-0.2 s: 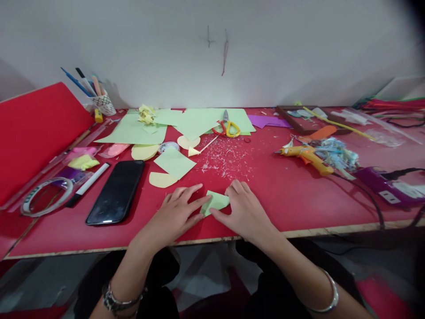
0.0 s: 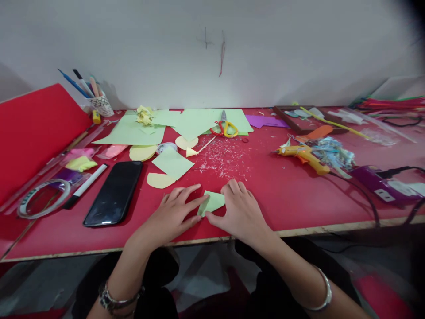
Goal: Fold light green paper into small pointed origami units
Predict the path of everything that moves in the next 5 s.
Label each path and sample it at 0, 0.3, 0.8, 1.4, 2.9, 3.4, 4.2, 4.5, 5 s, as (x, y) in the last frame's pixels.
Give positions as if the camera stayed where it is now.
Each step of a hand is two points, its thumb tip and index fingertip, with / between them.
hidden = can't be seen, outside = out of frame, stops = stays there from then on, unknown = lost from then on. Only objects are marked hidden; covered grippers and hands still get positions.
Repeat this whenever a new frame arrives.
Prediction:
left hand: (201, 215)/(210, 198) (201, 216)/(209, 198) (201, 218)/(208, 198) (205, 205)/(208, 186) (201, 207)/(193, 215) (199, 205)/(192, 209) (196, 212)/(208, 198) (195, 213)/(208, 199) (205, 216)/(204, 198)
right hand: (210, 209)/(222, 199) (221, 205)/(226, 197) (230, 202)/(223, 194) (224, 199)/(214, 191) (222, 200)/(229, 208) (221, 198)/(230, 206) (221, 212)/(205, 214) (242, 207)/(224, 209) (234, 205)/(222, 194)

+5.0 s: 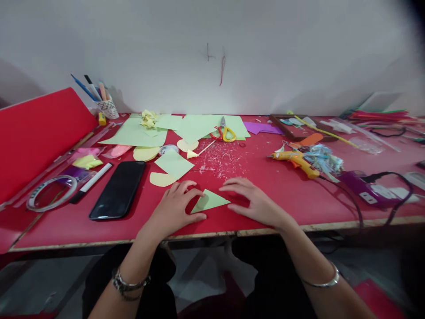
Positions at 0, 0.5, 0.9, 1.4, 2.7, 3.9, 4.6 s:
small light green folded paper: (209, 201) (211, 194) (217, 209) (216, 193) (218, 191) (213, 191) (215, 193)
left hand: (203, 213)/(203, 196) (204, 198)/(204, 200) (205, 198)/(201, 206) (205, 190)/(206, 195) (215, 199)/(208, 210) (211, 197)/(213, 191) (212, 202)/(210, 203)
right hand: (231, 203)/(220, 193) (218, 198)/(217, 200) (221, 202)/(223, 211) (226, 192)/(223, 195) (221, 194)/(219, 183) (222, 202)/(215, 201) (218, 202)/(218, 204)

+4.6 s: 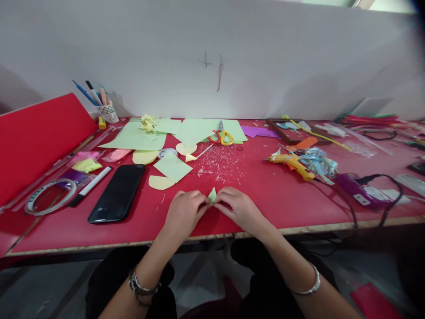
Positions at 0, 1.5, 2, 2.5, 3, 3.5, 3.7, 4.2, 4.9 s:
small light green folded paper: (212, 196) (184, 181) (184, 175) (201, 188) (202, 186) (204, 197) (205, 198) stops
small yellow paper cone: (190, 157) (184, 158) (198, 183) (213, 195) (221, 180) (202, 148) (199, 154) (202, 157) (202, 157)
left hand: (210, 204)/(208, 206) (178, 182)/(179, 184) (173, 177)/(175, 178) (199, 195)/(200, 185) (197, 194)/(202, 193) (198, 203)/(206, 203) (200, 204)/(206, 205) (199, 204)/(201, 205) (199, 204)/(201, 206)
right hand: (216, 204)/(216, 207) (187, 162)/(180, 157) (203, 186)/(200, 172) (210, 201)/(209, 176) (219, 182)/(216, 168) (206, 154)/(202, 145) (205, 158)/(199, 146) (209, 154)/(201, 152) (203, 144)/(201, 146)

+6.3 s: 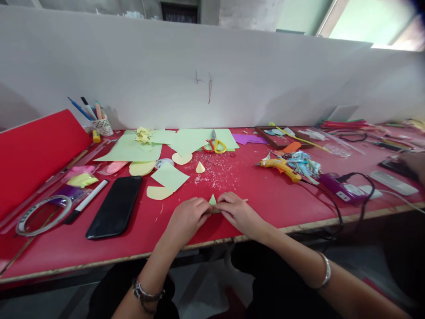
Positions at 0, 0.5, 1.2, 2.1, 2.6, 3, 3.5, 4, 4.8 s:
left hand: (208, 213)/(210, 213) (208, 213)/(211, 213) (204, 212)/(204, 213) (202, 213)/(204, 215) (201, 210)/(204, 212) (203, 212)/(204, 214) (203, 210)/(204, 212) (201, 210)/(202, 212) (201, 210)/(199, 213)
right hand: (219, 209)/(212, 213) (216, 212)/(214, 215) (214, 212)/(211, 212) (213, 213)/(210, 214) (211, 210)/(213, 214) (212, 209)/(213, 214) (212, 209)/(207, 212) (210, 212)/(209, 217) (210, 213)/(209, 214)

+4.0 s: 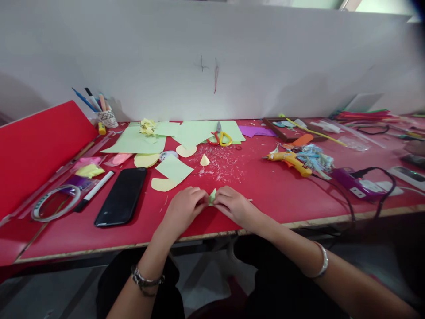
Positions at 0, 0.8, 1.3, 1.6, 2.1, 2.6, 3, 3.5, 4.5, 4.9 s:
right hand: (214, 204)/(214, 210) (215, 205)/(213, 206) (214, 203)/(212, 207) (213, 205)/(211, 207) (214, 206)/(212, 208) (214, 204)/(212, 209) (214, 203)/(213, 209) (215, 205)/(213, 209) (216, 201)/(215, 205) (216, 200)/(213, 200)

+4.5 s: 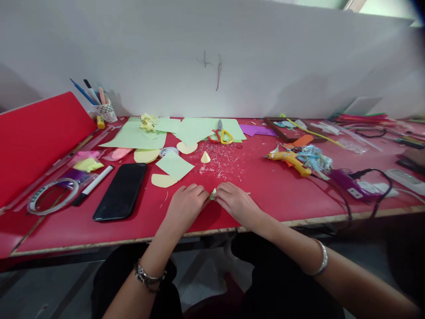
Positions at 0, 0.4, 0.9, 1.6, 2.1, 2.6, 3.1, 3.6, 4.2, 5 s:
small light green folded paper: (213, 195) (212, 196) (210, 193) (213, 189) (214, 186) (214, 183) (207, 184) (200, 188) (203, 191) (209, 189)
thin wooden stick: (226, 196) (223, 195) (221, 192) (222, 190) (221, 187) (220, 184) (223, 184) (235, 186) (233, 176) (233, 176)
left hand: (207, 199)/(204, 199) (206, 195)/(205, 199) (202, 204)/(208, 197) (221, 211)/(212, 188) (224, 210)/(214, 184) (226, 203)/(214, 179) (204, 192)/(203, 172) (206, 191)/(205, 189) (206, 194)/(208, 188) (212, 187)/(211, 189)
right hand: (216, 198)/(215, 203) (217, 197)/(213, 198) (216, 193)/(214, 197) (226, 200)/(213, 189) (225, 197)/(213, 184) (225, 189)/(215, 181) (226, 182)/(226, 185) (249, 183)/(247, 187) (213, 194)/(205, 182) (211, 199)/(211, 189)

